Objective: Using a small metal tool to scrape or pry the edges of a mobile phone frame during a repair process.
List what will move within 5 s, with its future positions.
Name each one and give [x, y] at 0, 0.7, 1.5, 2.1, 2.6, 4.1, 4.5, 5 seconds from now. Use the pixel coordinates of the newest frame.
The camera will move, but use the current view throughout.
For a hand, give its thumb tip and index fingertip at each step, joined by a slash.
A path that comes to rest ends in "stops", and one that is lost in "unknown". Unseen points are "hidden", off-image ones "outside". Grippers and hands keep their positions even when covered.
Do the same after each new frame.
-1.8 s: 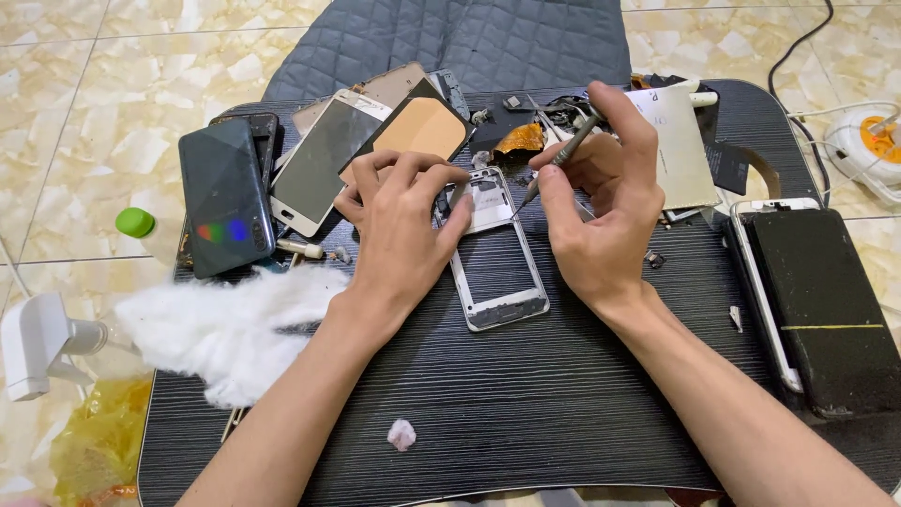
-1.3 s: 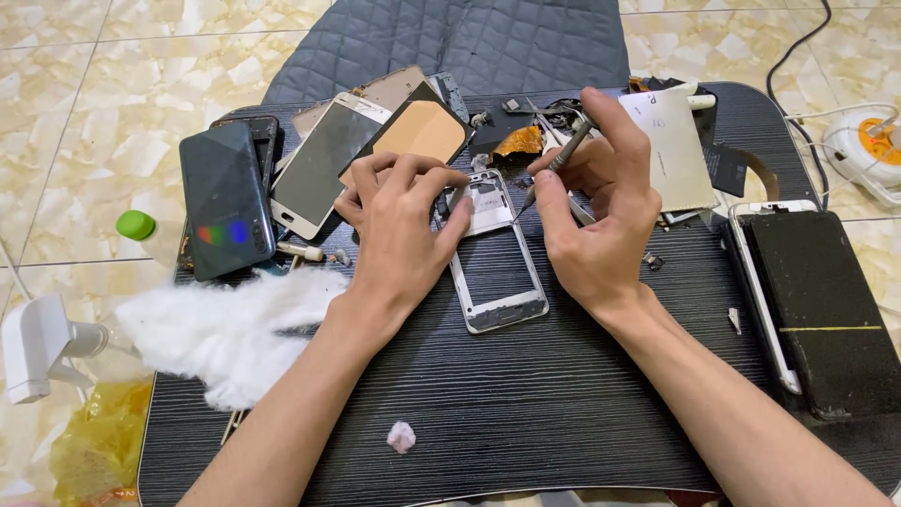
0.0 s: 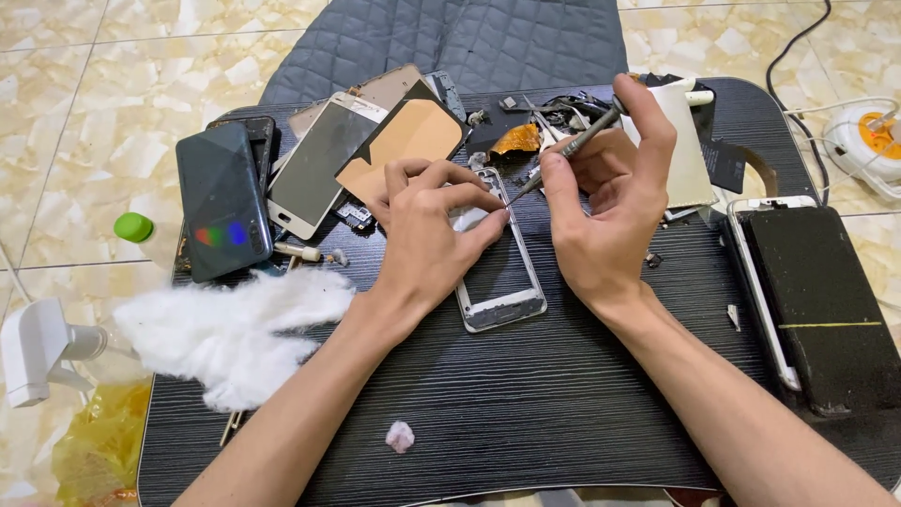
small gray metal screwdriver: [566, 152] [556, 156] [555, 159] [548, 160] [546, 160] [561, 156] stops
right hand: [550, 149]/[618, 85] [536, 161]/[601, 89] [537, 161]/[591, 92] [532, 162]/[577, 93] [530, 164]/[571, 94] [542, 155]/[601, 92] stops

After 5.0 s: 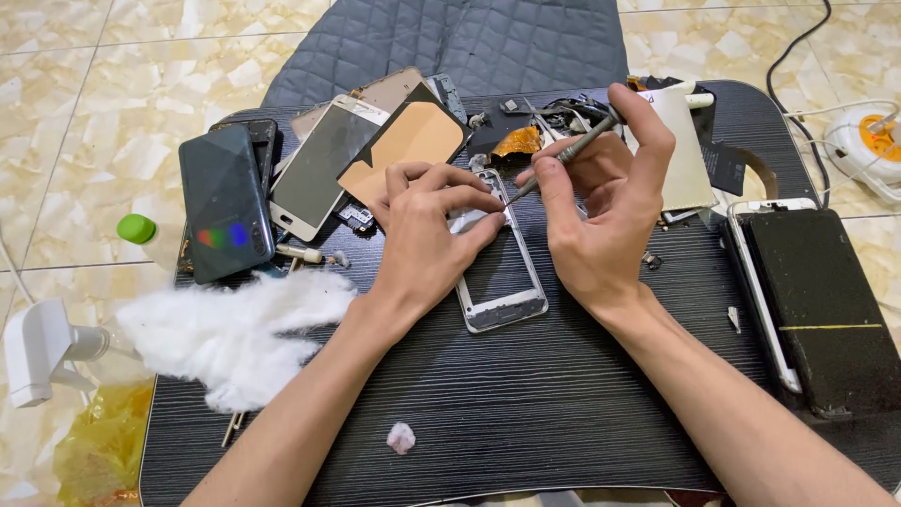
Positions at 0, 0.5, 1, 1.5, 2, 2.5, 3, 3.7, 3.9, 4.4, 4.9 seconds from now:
small gray metal screwdriver: [565, 156] [554, 160] [546, 162] [556, 164] [553, 166] stops
right hand: [542, 155]/[604, 94] [533, 163]/[595, 97] [521, 178]/[583, 106] [535, 166]/[600, 99] [534, 170]/[588, 99] [531, 171]/[583, 100] [532, 172]/[579, 102] stops

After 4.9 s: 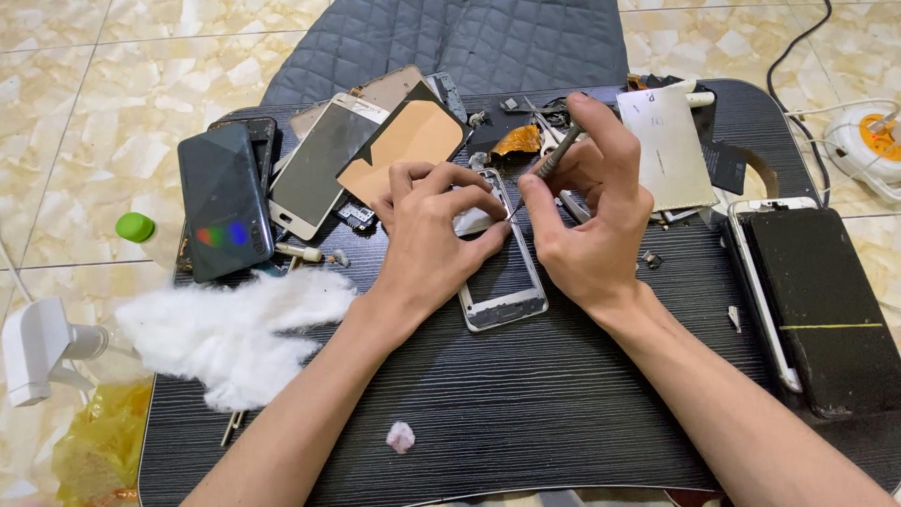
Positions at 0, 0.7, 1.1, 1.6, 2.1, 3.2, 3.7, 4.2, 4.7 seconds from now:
left hand: [505, 223]/[502, 225] [505, 224]/[506, 193] [507, 225]/[503, 217] [508, 223]/[507, 223] [510, 223]/[509, 224] [517, 224]/[509, 223] [512, 220]/[505, 218] stops
right hand: [527, 173]/[576, 105] [525, 176]/[574, 108] [521, 177]/[571, 110] [530, 176]/[570, 107] [529, 171]/[579, 104] [539, 168]/[602, 102] [536, 168]/[602, 104] [536, 166]/[602, 102] [532, 172]/[592, 103]

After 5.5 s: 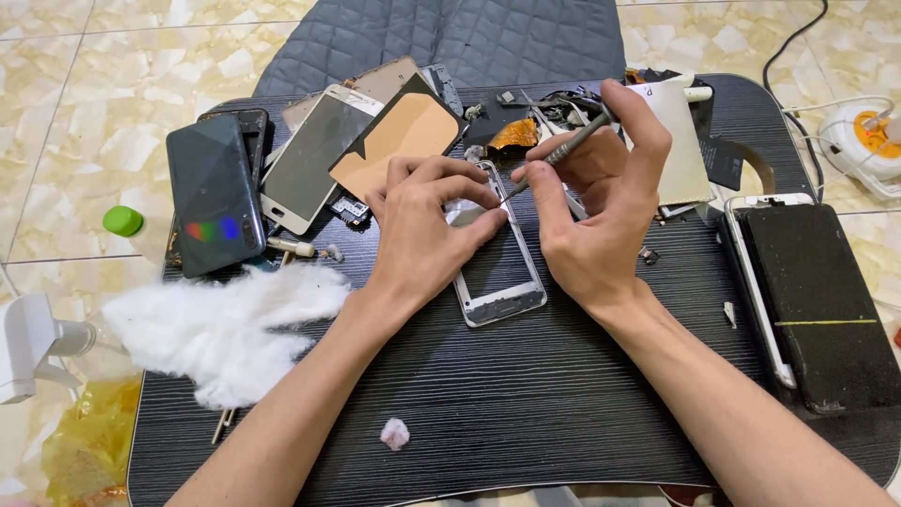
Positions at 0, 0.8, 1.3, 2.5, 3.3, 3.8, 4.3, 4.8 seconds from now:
right hand: [532, 159]/[597, 93] [514, 174]/[577, 96] [529, 163]/[598, 89] [525, 166]/[578, 88] [523, 160]/[583, 90] [533, 155]/[601, 85] stops

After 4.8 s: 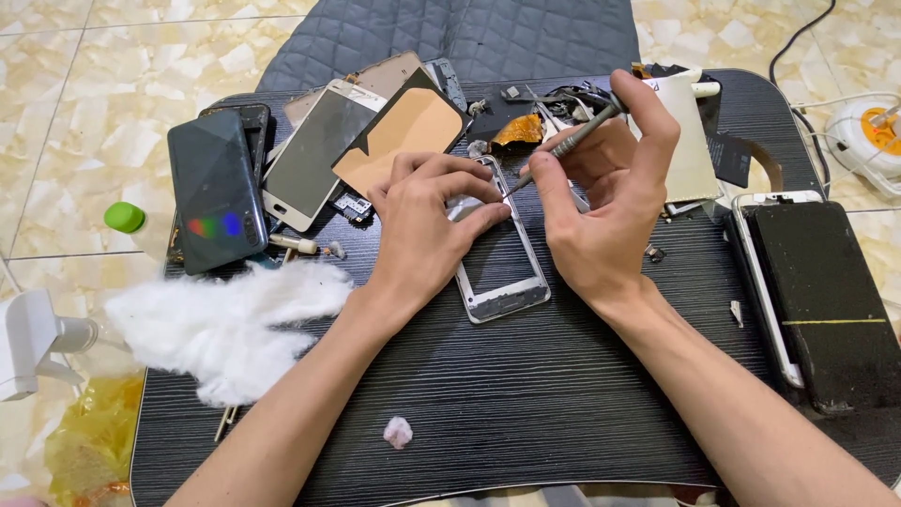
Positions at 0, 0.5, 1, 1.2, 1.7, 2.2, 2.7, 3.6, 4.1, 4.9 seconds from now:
small gray metal screwdriver: [563, 148] [563, 148] [550, 152] [547, 152] [562, 151] [552, 155] [549, 156] [547, 154] [547, 157] [566, 146]
right hand: [539, 150]/[613, 79] [541, 152]/[612, 82] [522, 168]/[597, 85] [518, 167]/[591, 83] [535, 159]/[611, 79] [529, 163]/[596, 79] [526, 164]/[587, 81] [534, 167]/[578, 83] [523, 164]/[580, 89] [538, 148]/[621, 74]

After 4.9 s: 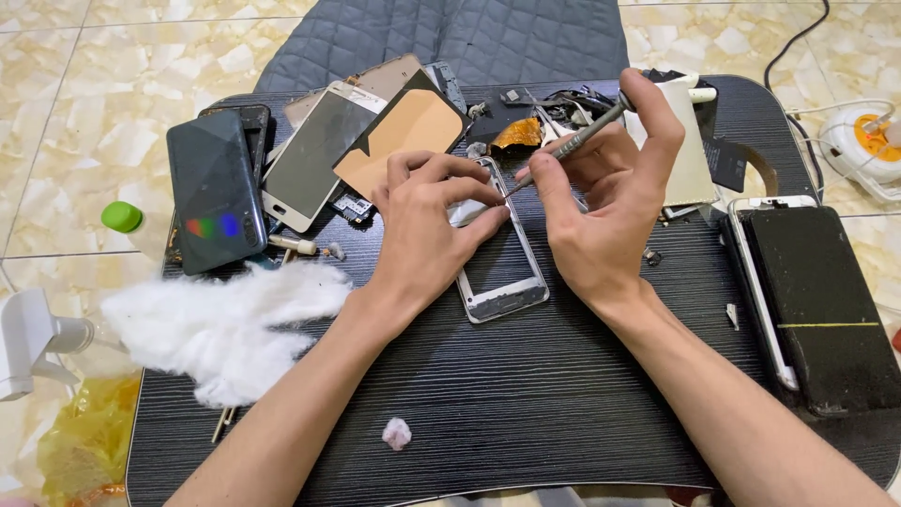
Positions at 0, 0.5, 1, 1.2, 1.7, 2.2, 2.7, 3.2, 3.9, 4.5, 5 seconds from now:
small gray metal screwdriver: [566, 149] [564, 150] [564, 149] [564, 148] [563, 148] [558, 149] [549, 153] stops
left hand: [506, 209]/[503, 208] [511, 209]/[502, 206] [502, 202]/[502, 196] [505, 205]/[503, 197] [503, 203]/[500, 198] [503, 204]/[498, 202] [500, 203]/[497, 202] [504, 204]/[501, 188] [510, 220]/[501, 211] [525, 230]/[500, 215] [523, 230]/[498, 213]
right hand: [538, 151]/[621, 79] [535, 155]/[616, 81] [534, 154]/[617, 83] [533, 152]/[616, 81] [531, 153]/[616, 83] [527, 155]/[608, 82] [516, 168]/[596, 89] [518, 164]/[603, 88] [524, 163]/[587, 84] [520, 165]/[581, 87] [521, 164]/[579, 86]

